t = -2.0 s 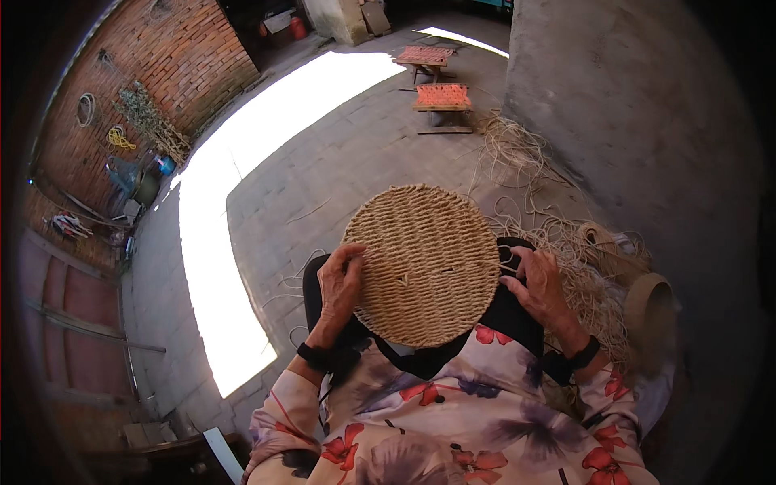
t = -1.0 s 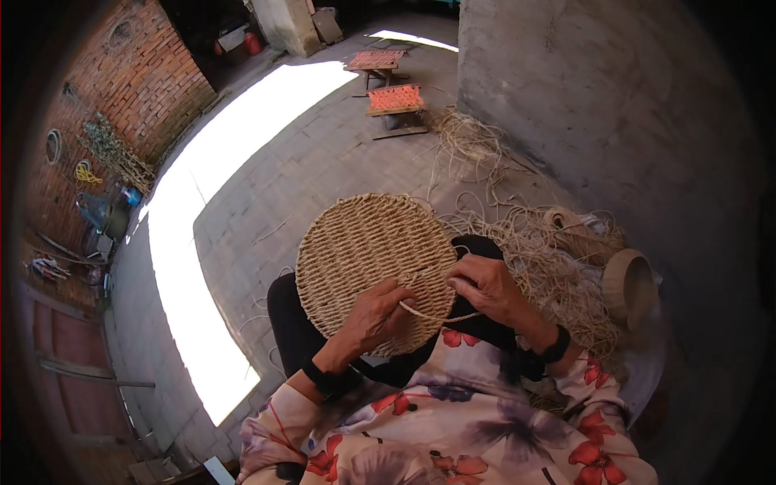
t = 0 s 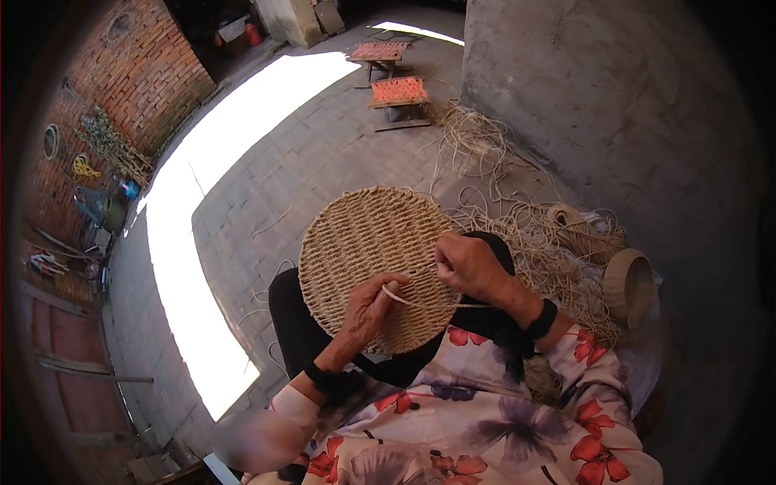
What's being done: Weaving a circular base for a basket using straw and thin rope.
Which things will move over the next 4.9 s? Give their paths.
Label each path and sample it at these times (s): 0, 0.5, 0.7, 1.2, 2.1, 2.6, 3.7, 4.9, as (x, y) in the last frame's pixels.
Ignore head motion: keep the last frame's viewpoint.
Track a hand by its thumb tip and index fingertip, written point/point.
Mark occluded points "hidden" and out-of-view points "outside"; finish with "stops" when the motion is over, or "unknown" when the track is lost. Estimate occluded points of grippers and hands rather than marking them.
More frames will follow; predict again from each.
round woven straw basket: (380, 269) (382, 268) (382, 267) (387, 269) (385, 288) (391, 285) stops
thin straw rope strand: (415, 303) (415, 290) (439, 318) (462, 257) (390, 211) (397, 227) (384, 220) (403, 253)
left hand: (395, 284)/(404, 288) (369, 254)/(384, 257) (445, 299)/(447, 292) (334, 219)/(326, 197) (318, 341)/(309, 328) (362, 213)/(368, 192) (383, 234)/(385, 204) (384, 247)/(392, 210)
right hand: (445, 265)/(446, 258) (477, 229)/(480, 220) (461, 248)/(468, 266) (477, 252)/(479, 259) (390, 194)/(398, 195) (422, 221)/(429, 217) (390, 214)/(391, 222) (403, 256)/(407, 256)

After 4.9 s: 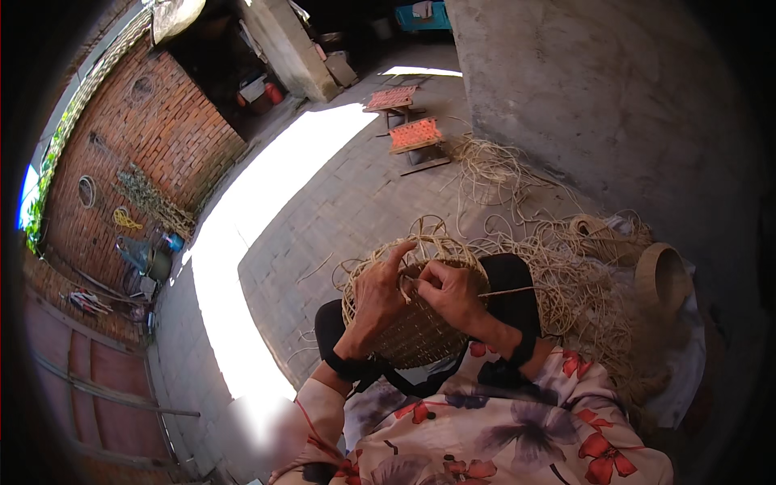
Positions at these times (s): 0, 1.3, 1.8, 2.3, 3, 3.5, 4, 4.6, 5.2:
thin straw rope strand: (418, 281) (409, 291) (408, 295) (381, 267) (348, 332) (365, 259) (395, 252) (391, 221) (388, 222)
left hand: (402, 277)/(404, 245) (399, 250)/(409, 242) (392, 274)/(410, 249) (351, 247)/(354, 229) (194, 380)/(200, 391) (358, 275)/(358, 268) (396, 256)/(395, 254) (391, 234)/(394, 239) (393, 240)/(394, 241)
right hand: (417, 283)/(422, 284) (416, 289)/(424, 288) (419, 270)/(414, 255) (420, 289)/(419, 268) (381, 276)/(400, 256) (383, 237)/(392, 255) (391, 222)/(391, 244) (394, 274)/(411, 280) (397, 233)/(400, 249)

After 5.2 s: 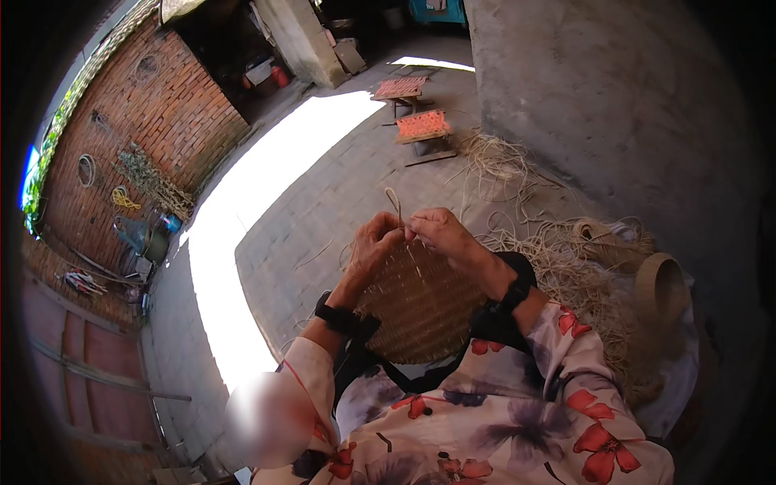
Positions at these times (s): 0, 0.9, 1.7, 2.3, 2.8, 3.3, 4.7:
thin straw rope strand: (398, 210) (395, 189) (407, 180) stops
left hand: (402, 229)/(402, 230) (417, 240)/(408, 230) (402, 218)/(394, 226) stops
right hand: (407, 222)/(408, 239) (396, 175)/(395, 192) (432, 246)/(423, 243) (416, 253)/(413, 242) (423, 288)/(415, 280) (434, 265)/(420, 259) (452, 293)/(434, 292)

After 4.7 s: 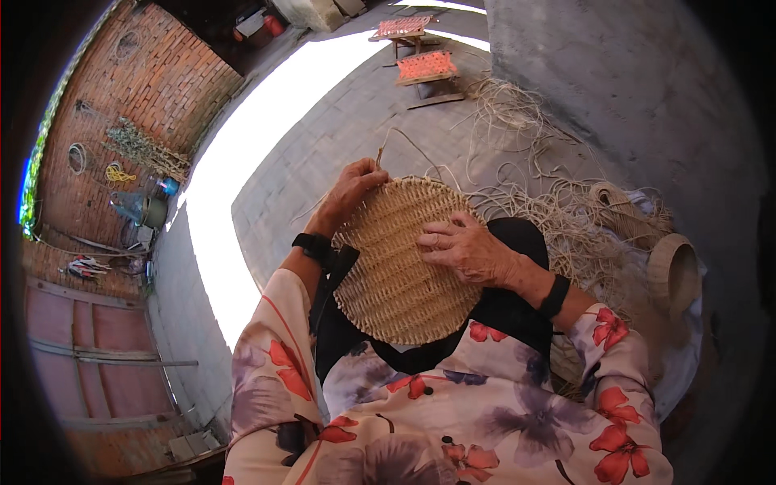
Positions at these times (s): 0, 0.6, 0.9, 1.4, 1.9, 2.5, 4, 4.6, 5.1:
thin straw rope strand: (392, 131) (390, 130) (391, 130) (393, 131) (390, 131) (392, 138) (388, 136) (366, 138) (368, 134)
left hand: (386, 172)/(383, 179) (386, 171)/(379, 180) (385, 171)/(381, 177) (388, 174)/(382, 180) (387, 172)/(381, 180) (386, 172)/(384, 178) (387, 170)/(384, 178) (372, 176)/(366, 182) (377, 174)/(371, 181)
right hand: (448, 262)/(428, 260) (454, 291)/(440, 285) (445, 290)/(433, 288) (438, 282)/(419, 281) (459, 260)/(439, 257) (472, 281)/(449, 275) (454, 313)/(453, 310) (458, 297)/(462, 297) (455, 293)/(461, 290)

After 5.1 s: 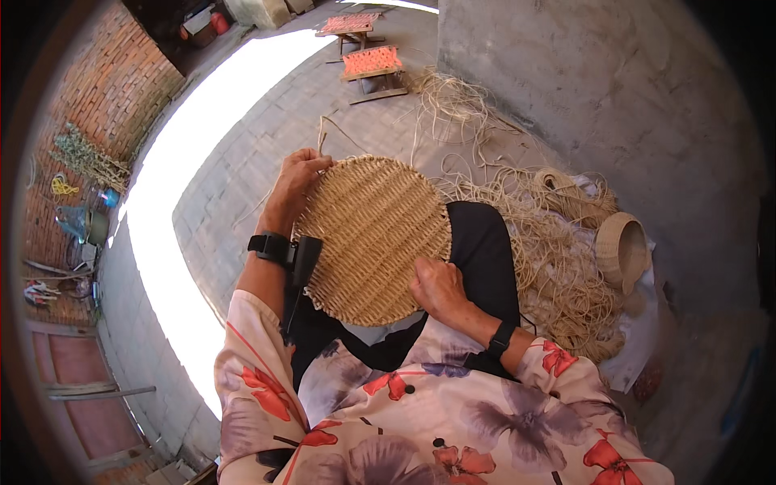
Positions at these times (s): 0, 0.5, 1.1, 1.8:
round woven straw basket: (371, 240) (371, 242) (371, 241) (381, 259)
thin straw rope strand: (323, 119) (319, 123) (316, 121) (402, 288)
left hand: (330, 160)/(325, 167) (321, 160)/(316, 168) (315, 163)/(310, 170) (387, 283)/(389, 277)
right hand: (416, 277)/(422, 273) (443, 289)/(432, 271) (435, 288)/(427, 273) (442, 293)/(434, 273)

